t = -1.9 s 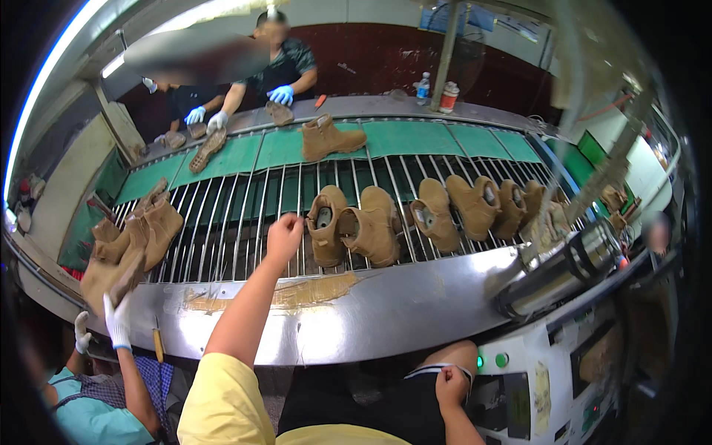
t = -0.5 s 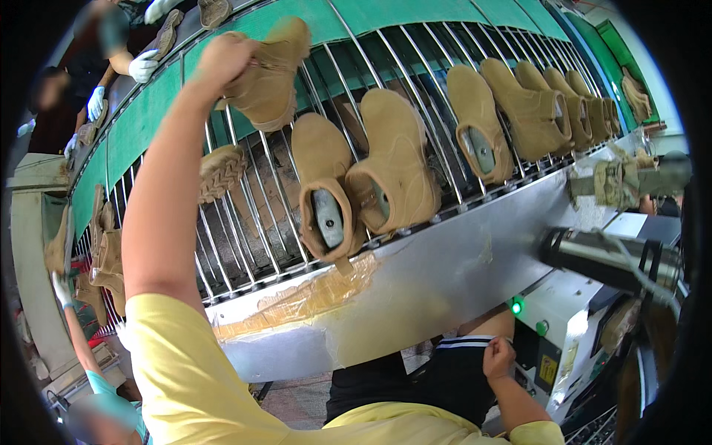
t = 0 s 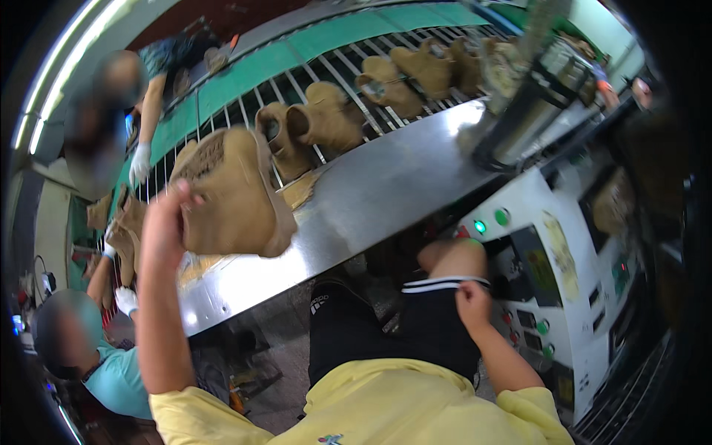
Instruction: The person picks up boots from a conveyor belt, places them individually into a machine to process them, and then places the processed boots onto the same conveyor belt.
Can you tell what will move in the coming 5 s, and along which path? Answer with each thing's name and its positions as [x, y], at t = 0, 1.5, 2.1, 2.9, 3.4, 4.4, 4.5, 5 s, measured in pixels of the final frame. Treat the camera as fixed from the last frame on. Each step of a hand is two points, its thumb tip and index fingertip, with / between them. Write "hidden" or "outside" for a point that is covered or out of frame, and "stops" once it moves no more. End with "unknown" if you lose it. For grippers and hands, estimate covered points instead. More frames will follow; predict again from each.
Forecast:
tan suede boot: [231, 195] [653, 349] [647, 328] [641, 338] [641, 338] [641, 338] hidden hidden
tan suede boot: hidden [623, 211] [623, 211] [623, 211] [623, 211] [620, 203] [613, 200] [636, 216]
left hand: [183, 182]/[192, 196] [364, 193]/[366, 210] [345, 204]/[346, 219] [507, 310]/[499, 307] [527, 349]/[522, 347] [340, 223]/[341, 225] [319, 233]/[321, 236] [324, 236]/[327, 239]
right hand: [460, 291]/[461, 286] [642, 351]/[660, 353] [647, 318]/[664, 321] [601, 383]/[600, 383] [541, 415]/[537, 412] [617, 210]/[636, 218] [610, 194]/[631, 204] [611, 230]/[641, 244]

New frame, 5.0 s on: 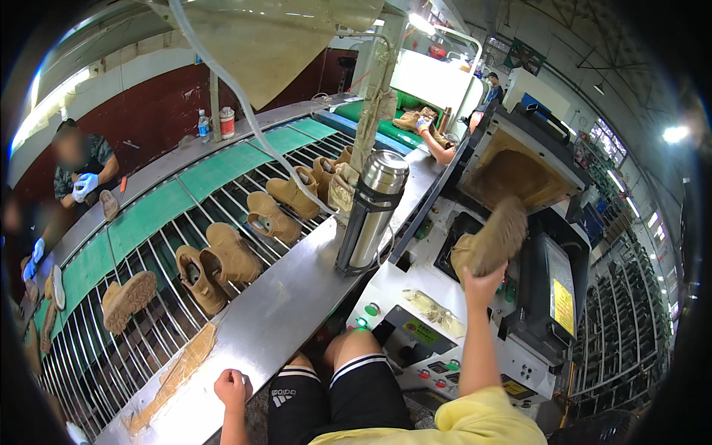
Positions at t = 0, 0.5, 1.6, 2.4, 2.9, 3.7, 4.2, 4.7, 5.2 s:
tan suede boot: [489, 241] [379, 318] [165, 289] [185, 288] stops
tan suede boot: [128, 300] [128, 300] [128, 300] [135, 285] [137, 291] [248, 389] [398, 332] [490, 237] [471, 250]
left hand: [234, 372]/[237, 373] [282, 379]/[279, 335] [186, 301]/[167, 300] [133, 317]/[122, 292] [140, 319]/[119, 299] [232, 427]/[248, 402] [289, 381]/[295, 381] [216, 386]/[218, 388] [214, 388]/[218, 391]
right hand: [470, 267]/[505, 257] [347, 365]/[353, 333] [349, 361]/[351, 360] [315, 365]/[317, 365] [311, 364]/[312, 364] [307, 376]/[289, 363] [434, 330]/[414, 321] [494, 217]/[517, 207] [465, 232]/[485, 230]

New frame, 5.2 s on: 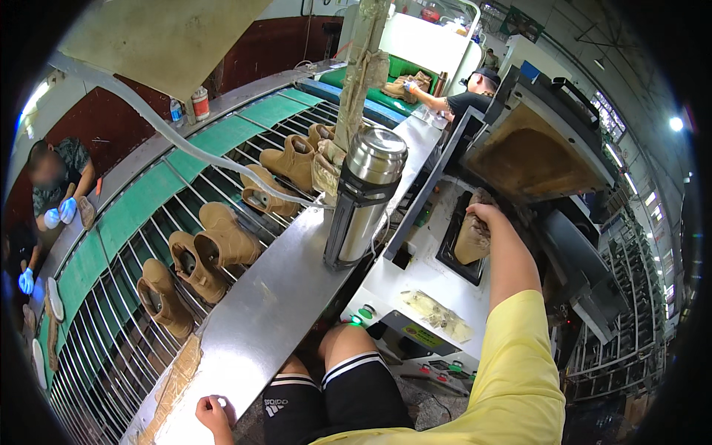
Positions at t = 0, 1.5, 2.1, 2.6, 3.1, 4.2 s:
tan suede boot: hidden [552, 288] [565, 329] [276, 371] [143, 329] [160, 298]
tan suede boot: [475, 230] [477, 262] stops
left hand: [211, 397]/[216, 399] [220, 380]/[225, 383] [267, 367]/[269, 365] [247, 435]/[260, 394] [147, 344]/[141, 337] [198, 349]/[182, 342]
right hand: [469, 211]/[491, 208] [553, 292]/[572, 275] [544, 345]/[548, 338] [360, 430]/[344, 393] [400, 377]/[404, 369] [376, 365]/[382, 356]

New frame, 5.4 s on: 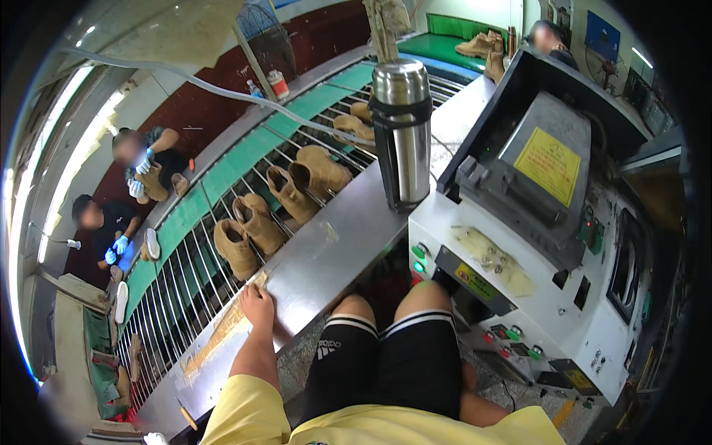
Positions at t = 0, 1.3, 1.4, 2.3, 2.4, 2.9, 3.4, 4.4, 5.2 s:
tan suede boot: [534, 185] [534, 185] [534, 185] [534, 185] [534, 185] [534, 185] [538, 166] [273, 299] [204, 266]
left hand: [260, 290]/[252, 284] [259, 291]/[251, 285] [259, 291]/[252, 285] [260, 291]/[252, 284] [259, 292]/[252, 284] [261, 294]/[252, 287] [266, 294]/[257, 287] [287, 331]/[300, 285] [217, 277]/[208, 276]
right hand: [450, 368]/[458, 363] [444, 378]/[450, 373] [444, 378]/[450, 374] [447, 373]/[452, 370] [451, 372]/[456, 369] [495, 286]/[501, 276] [534, 157]/[550, 146] [333, 333]/[333, 297] [384, 421]/[456, 441]

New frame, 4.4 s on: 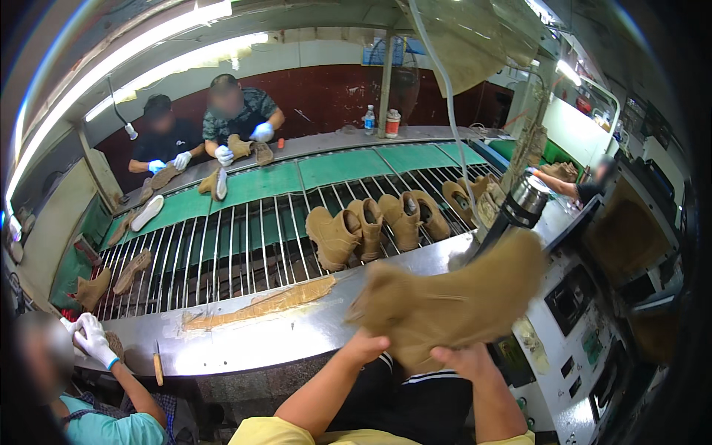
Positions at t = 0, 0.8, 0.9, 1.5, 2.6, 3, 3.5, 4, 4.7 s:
tan suede boot: [448, 303] [288, 242] [307, 239] [324, 242] stops
left hand: [386, 338]/[399, 305] [275, 258]/[263, 252] [288, 258]/[277, 249] [297, 283]/[282, 271] [295, 289]/[289, 285] [299, 288]/[294, 285] [303, 285]/[297, 284] [302, 285]/[296, 282] [306, 287]/[302, 285]
right hand: [437, 351]/[440, 324] [536, 384]/[596, 358] unknown

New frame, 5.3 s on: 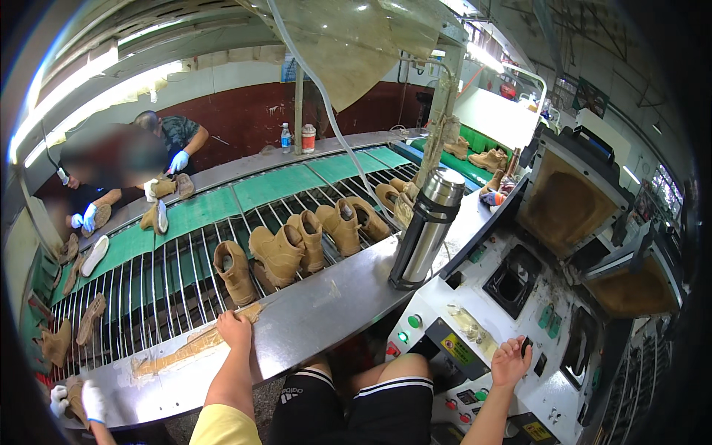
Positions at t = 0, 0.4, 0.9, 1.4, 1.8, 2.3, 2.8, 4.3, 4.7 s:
right hand: [529, 345]/[522, 338] [517, 346]/[510, 336] [509, 334]/[501, 328] [511, 327]/[506, 325] [519, 323]/[517, 325] [525, 337]/[522, 338] [515, 325]/[513, 327] [583, 342]/[586, 334] [552, 348]/[557, 333]

